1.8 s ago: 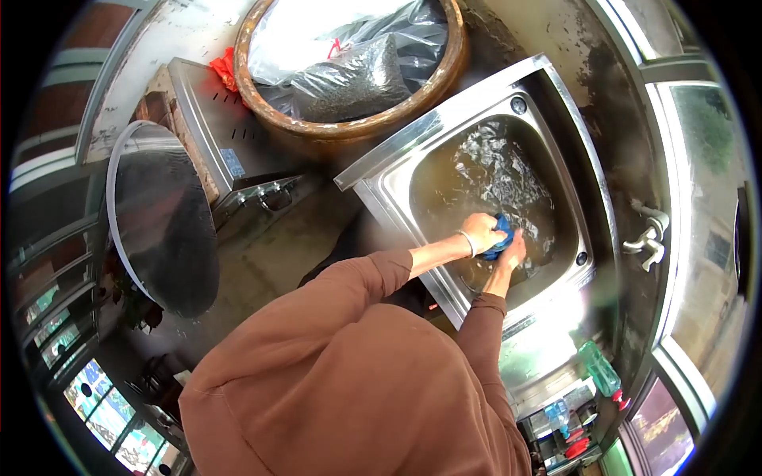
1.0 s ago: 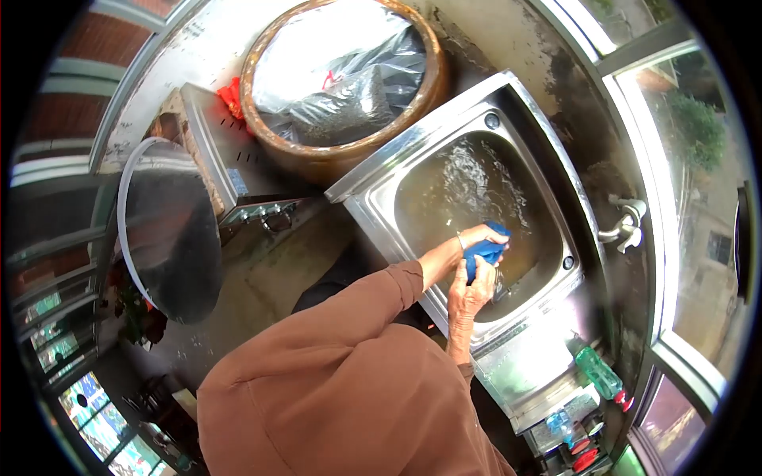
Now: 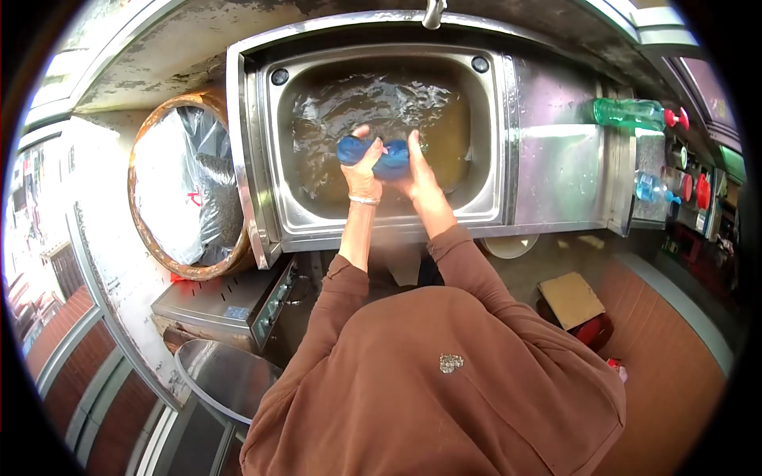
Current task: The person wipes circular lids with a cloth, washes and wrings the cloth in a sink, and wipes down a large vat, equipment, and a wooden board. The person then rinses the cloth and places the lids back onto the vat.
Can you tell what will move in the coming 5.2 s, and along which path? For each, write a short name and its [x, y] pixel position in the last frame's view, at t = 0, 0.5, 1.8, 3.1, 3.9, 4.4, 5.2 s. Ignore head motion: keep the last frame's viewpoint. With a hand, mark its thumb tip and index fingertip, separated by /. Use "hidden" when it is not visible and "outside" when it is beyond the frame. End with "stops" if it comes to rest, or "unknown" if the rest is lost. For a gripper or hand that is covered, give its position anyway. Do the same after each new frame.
blue cloth: [379, 156] [393, 138] [393, 185] [531, 132] hidden hidden hidden
round shiny metal lid: [232, 378] [232, 378] [232, 378] [232, 378] [254, 381] [253, 386] [153, 400]
left hand: [378, 143]/[367, 133] [358, 116]/[353, 103] [363, 120]/[359, 136] [447, 238]/[433, 215] [308, 429]/[311, 419] [300, 432]/[303, 422] [227, 474]/[214, 468]
right hand: [415, 133]/[389, 142] [442, 110]/[428, 104] [340, 221]/[340, 215] [532, 125]/[528, 101] [239, 360]/[220, 347] [199, 344]/[214, 341] [97, 385]/[100, 358]

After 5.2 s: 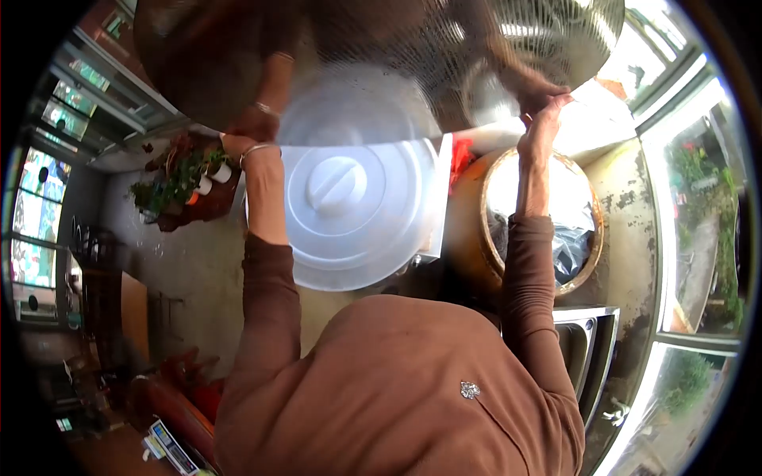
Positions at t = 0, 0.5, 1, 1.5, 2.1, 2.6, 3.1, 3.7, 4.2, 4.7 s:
round shiny metal lid: [375, 54] [442, 71] [361, 164] [336, 177] [360, 169] [382, 164] [382, 160] [482, 100] [605, 206] [584, 221]
left hand: [220, 118]/[242, 97] [259, 98]/[280, 87] [262, 197]/[264, 190] [244, 212]/[250, 210] [258, 195]/[263, 190] [289, 180]/[291, 165] [286, 177]/[289, 165] [465, 60]/[467, 50] [584, 207]/[599, 217] [547, 251]/[557, 252]
right hand: [571, 98]/[545, 94] [598, 149]/[571, 143] [460, 184]/[474, 182] [390, 170]/[397, 138] [469, 149]/[494, 138] [425, 159]/[462, 119] [427, 155]/[462, 121] [574, 200]/[561, 193] [621, 250]/[613, 211] [579, 278]/[569, 259]

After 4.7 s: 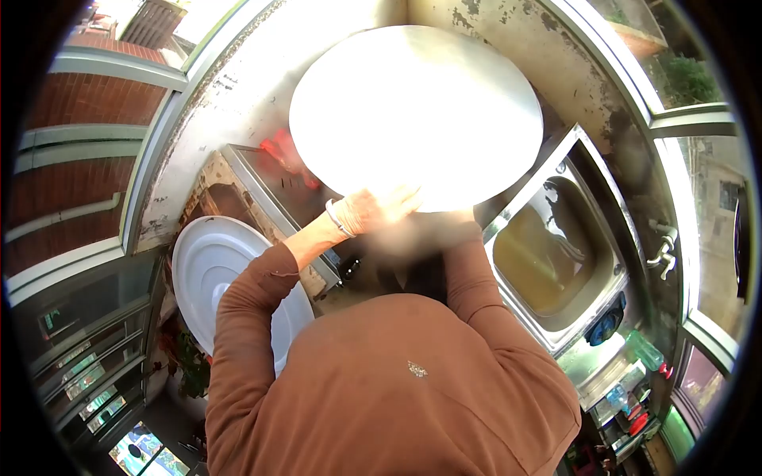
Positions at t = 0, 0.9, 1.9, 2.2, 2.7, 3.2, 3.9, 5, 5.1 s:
round shiny metal lid: [416, 118] [409, 129] [374, 151] [374, 151] [374, 151] [374, 151] hidden hidden hidden
round white plastic lid: [226, 292] [226, 292] [252, 292] [248, 294] [214, 194] [399, 50] [409, 107] [437, 82] [437, 82]
dark brown wooden plank lid: hidden hidden [211, 209] [211, 209] [211, 209] [211, 209] [211, 209] [256, 275] [250, 289]
left hand: [405, 204]/[416, 193] [384, 216]/[410, 202] [236, 375]/[232, 385] [243, 372]/[249, 371] [172, 355]/[171, 340] [182, 150]/[228, 115] [327, 176]/[326, 163] [225, 367]/[227, 378] [227, 366]/[234, 374]
right hand: [488, 165]/[460, 147] [437, 206]/[431, 211] [299, 267]/[307, 257] [276, 272]/[283, 257] [282, 162]/[288, 164] [447, 126]/[429, 128] [427, 217]/[413, 198] [290, 295]/[298, 273] [282, 293]/[292, 274]

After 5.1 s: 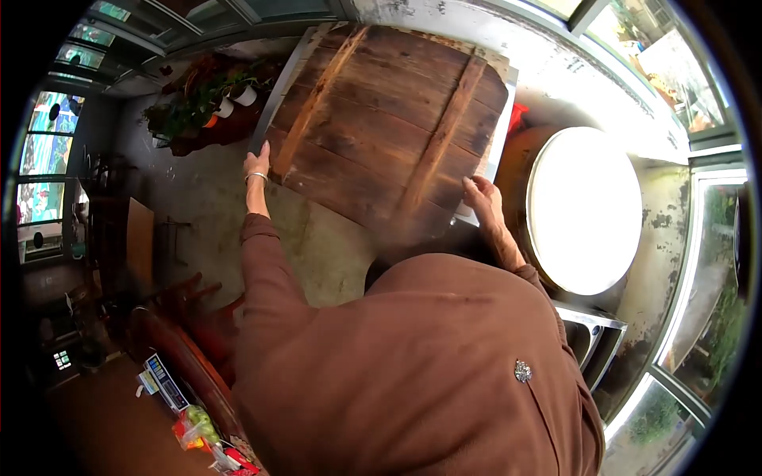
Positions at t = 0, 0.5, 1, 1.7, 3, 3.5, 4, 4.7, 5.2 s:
blue cloth: [505, 442] [505, 442] [505, 442] [505, 442] [505, 442] [505, 442] [512, 438] [538, 402] [502, 375]
dark brown wooden plank lid: [383, 131] [381, 132] [483, 132] [574, 207] [574, 208] [584, 193] stops
left hand: [267, 141]/[253, 153] [258, 137]/[258, 151] [369, 110]/[362, 113] [542, 179]/[526, 185] [496, 231]/[487, 225] [412, 223]/[410, 221] [363, 246]/[360, 241] [548, 436]/[550, 423] [527, 390]/[523, 388]
right hand: [467, 179]/[470, 179] [485, 153]/[477, 164] [596, 214]/[587, 210] [645, 274]/[635, 272] [617, 287]/[626, 285] [456, 417]/[463, 424] [497, 435]/[508, 450] [540, 452]/[538, 440] [503, 427]/[501, 421]

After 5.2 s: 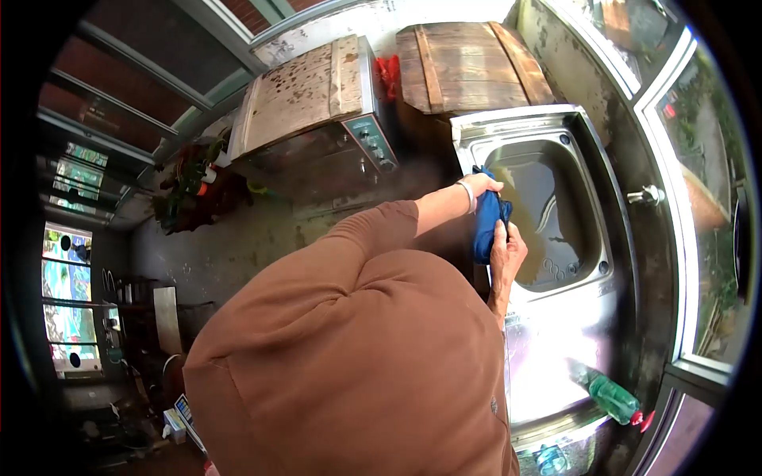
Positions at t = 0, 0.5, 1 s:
blue cloth: [489, 217] [403, 167] [353, 56]
left hand: [504, 184]/[501, 189] [320, 113]/[334, 120] [293, 105]/[289, 98]
right hand: [503, 223]/[501, 226] [380, 162]/[381, 159] [292, 64]/[292, 53]

